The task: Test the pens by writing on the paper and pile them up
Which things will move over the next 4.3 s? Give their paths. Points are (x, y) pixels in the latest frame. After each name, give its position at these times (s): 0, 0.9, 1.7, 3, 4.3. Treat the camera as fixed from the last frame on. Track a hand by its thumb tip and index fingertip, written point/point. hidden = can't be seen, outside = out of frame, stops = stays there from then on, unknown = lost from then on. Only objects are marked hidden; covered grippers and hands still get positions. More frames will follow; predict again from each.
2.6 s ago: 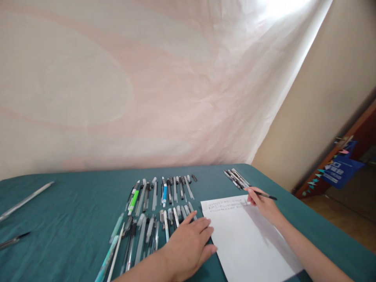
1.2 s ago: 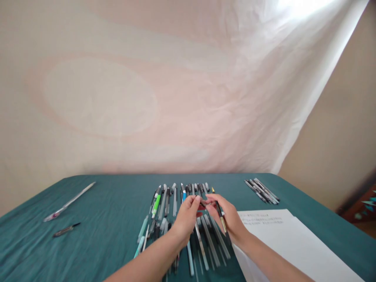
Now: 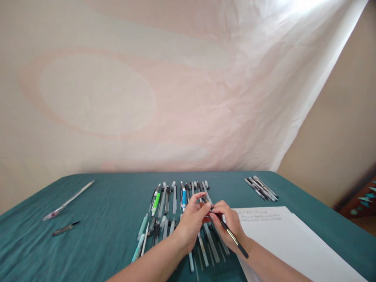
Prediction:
black pen: (229, 230) (207, 203) (206, 202) (250, 185) (255, 189)
dark pen cap: (204, 202) (196, 190) (194, 190) hidden hidden
left hand: (211, 202)/(207, 195) (206, 197)/(193, 184) (206, 199)/(190, 184) (216, 230)/(222, 224) (211, 214)/(214, 212)
right hand: (213, 216)/(213, 212) (218, 215)/(212, 215) (214, 216)/(208, 214) (259, 194)/(261, 195) (221, 222)/(217, 209)

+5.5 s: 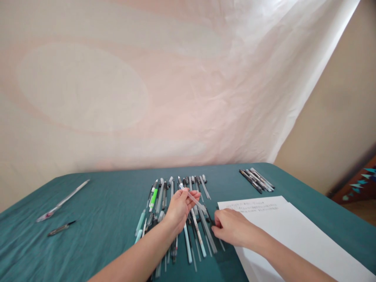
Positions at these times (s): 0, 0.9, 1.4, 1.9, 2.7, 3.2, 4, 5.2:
translucent pen with dark end: (194, 200) (180, 186) (185, 189) (196, 195) (193, 192) (194, 194) stops
thin ink refill: (213, 222) (215, 209) (214, 205) (211, 202) hidden hidden hidden hidden
left hand: (188, 189)/(189, 191) (174, 181)/(176, 185) (177, 183)/(179, 187) (189, 188)/(190, 193) (187, 189)/(189, 191) (191, 192)/(191, 193) stops
right hand: (218, 227)/(220, 230) (225, 215)/(223, 219) (225, 211)/(224, 215) (219, 204)/(218, 208) (213, 211)/(213, 215) (215, 219)/(212, 220) (216, 199)/(212, 198) (216, 199)/(211, 197)

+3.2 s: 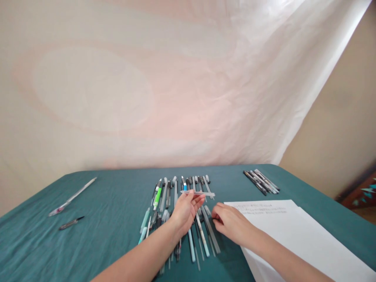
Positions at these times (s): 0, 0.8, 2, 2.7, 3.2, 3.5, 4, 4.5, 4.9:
right hand: (218, 219)/(215, 220) (220, 199)/(216, 198) (220, 198)/(215, 197) (219, 199)/(217, 198) (218, 202)/(216, 203) (217, 200)/(216, 202) (216, 198)/(214, 196) (217, 199)/(217, 203) (220, 196)/(218, 199)

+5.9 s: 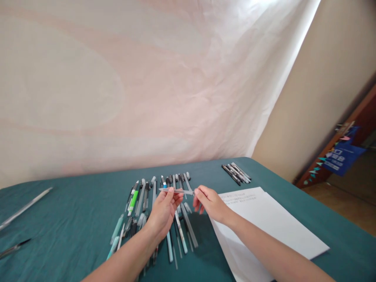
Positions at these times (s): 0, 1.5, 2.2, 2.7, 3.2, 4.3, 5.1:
translucent pen with dark end: (177, 191) (259, 164) (277, 193) (276, 192) (277, 193) (219, 209) (199, 215)
left hand: (174, 190)/(176, 190) (217, 249)/(223, 231) (224, 267)/(229, 241) (224, 266)/(229, 241) (225, 267)/(229, 241) (222, 266)/(220, 239) (217, 259)/(212, 247)
right hand: (196, 190)/(196, 201) (251, 159)/(238, 164) (265, 192)/(268, 197) (264, 192)/(267, 197) (265, 192)/(268, 198) (210, 209)/(205, 202) (193, 214)/(184, 209)

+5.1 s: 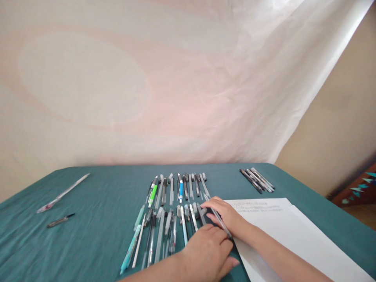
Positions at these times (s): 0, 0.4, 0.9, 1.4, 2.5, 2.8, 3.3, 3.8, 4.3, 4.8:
translucent pen with dark end: (218, 216) (229, 208) (227, 219) (228, 222) (230, 202) (227, 206) (221, 201) (222, 201) (222, 202) (222, 198)
translucent pen cap: (204, 209) (213, 203) (212, 207) (214, 211) (206, 203) (209, 207) (203, 204) (204, 202) (204, 203) (204, 199)
left hand: (238, 266)/(232, 252) (219, 226)/(218, 217) (212, 208)/(213, 210) (217, 213)/(215, 212) (209, 203)/(210, 204) (213, 207)/(214, 208) (209, 204)/(210, 205) (210, 204)/(211, 203) (211, 203)/(211, 206) (210, 201)/(211, 202)
right hand: (211, 215)/(202, 208) (216, 207)/(213, 199) (214, 214)/(212, 207) (214, 218)/(212, 211) (226, 194)/(223, 202) (223, 198)/(220, 207) (233, 190)/(225, 198) (239, 187)/(232, 200) (239, 187)/(233, 200) (237, 185)/(230, 197)

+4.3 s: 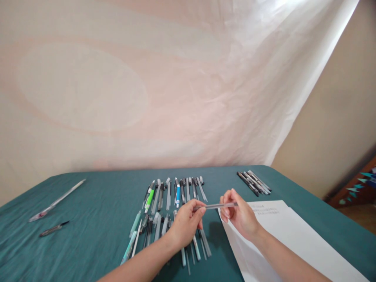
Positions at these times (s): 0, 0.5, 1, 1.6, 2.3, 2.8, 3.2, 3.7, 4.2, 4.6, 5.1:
translucent pen with dark end: (216, 206) (216, 202) (213, 202) (244, 182) (245, 182) (249, 190) stops
translucent pen cap: (199, 208) (199, 203) (197, 199) (238, 175) (240, 176) (242, 181) stops
frosted gray pen barrel: (206, 243) (206, 243) (206, 243) (206, 243) (206, 243) (206, 243) (203, 227) (205, 218) (198, 231) (218, 203) (215, 207)
thin ink refill: hidden hidden hidden hidden hidden hidden hidden hidden (191, 234) (199, 225) (201, 228)
left hand: (206, 207)/(207, 210) (205, 205)/(206, 206) (203, 204)/(199, 196) (205, 226)/(212, 227) (202, 208)/(203, 210) (193, 228)/(194, 229) (194, 235)/(196, 233) (193, 231)/(196, 224) (192, 220)/(191, 227) (199, 229)/(202, 233) (200, 230)/(203, 236)
right hand: (234, 191)/(228, 204) (232, 189)/(225, 201) (230, 205)/(229, 207) (254, 190)/(256, 193) (252, 189)/(254, 192) (206, 226)/(205, 217) (206, 231)/(202, 219) (208, 227)/(202, 218) (199, 233)/(195, 221) (218, 200)/(215, 200) (215, 206)/(211, 205)

